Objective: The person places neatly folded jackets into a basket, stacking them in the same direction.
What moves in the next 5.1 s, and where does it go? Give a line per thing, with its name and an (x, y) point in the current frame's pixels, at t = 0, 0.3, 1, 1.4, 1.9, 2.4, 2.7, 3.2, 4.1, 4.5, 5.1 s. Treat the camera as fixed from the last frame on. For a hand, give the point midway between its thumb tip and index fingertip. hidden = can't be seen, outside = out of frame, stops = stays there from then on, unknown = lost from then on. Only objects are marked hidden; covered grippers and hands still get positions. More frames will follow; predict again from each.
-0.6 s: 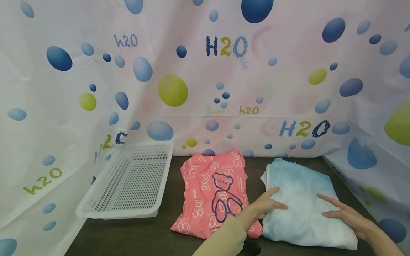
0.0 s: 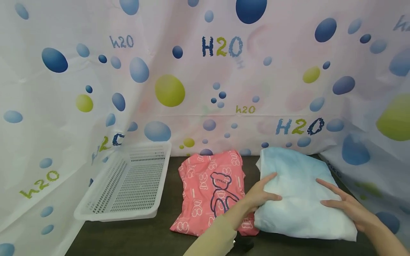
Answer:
folded light blue and white jacket: (300, 192) (287, 186) (239, 184) (202, 186) (168, 186) (132, 170) (124, 170) (125, 174) (131, 181) stops
left hand: (280, 185) (265, 178) (217, 179) (179, 183) (144, 185) (113, 170) (107, 169) (112, 172) (138, 163) (149, 171) (191, 186)
right hand: (320, 187) (310, 181) (262, 178) (225, 179) (191, 176) (153, 163) (143, 163) (142, 167) (164, 170) (184, 169) (222, 184)

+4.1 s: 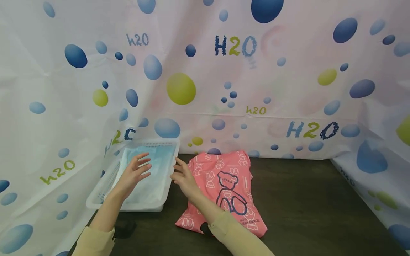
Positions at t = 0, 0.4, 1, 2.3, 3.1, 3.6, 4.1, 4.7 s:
folded pink bear-print jacket: (222, 193) (222, 193) (222, 193) (227, 195) (231, 194) (233, 189) (234, 183) (228, 164)
left hand: (148, 158) (158, 166) (198, 184) (211, 187) (213, 185) (213, 177) (211, 171) (201, 151)
right hand: (172, 166) (192, 167) (230, 184) (240, 191) (244, 190) (249, 182) (250, 176) (243, 158)

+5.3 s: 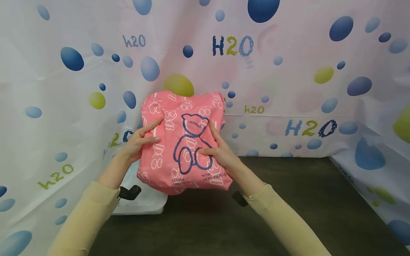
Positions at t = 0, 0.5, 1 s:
folded pink bear-print jacket: (184, 143) (157, 129) (135, 154)
left hand: (161, 128) (133, 116) (114, 139)
right hand: (203, 134) (175, 125) (152, 150)

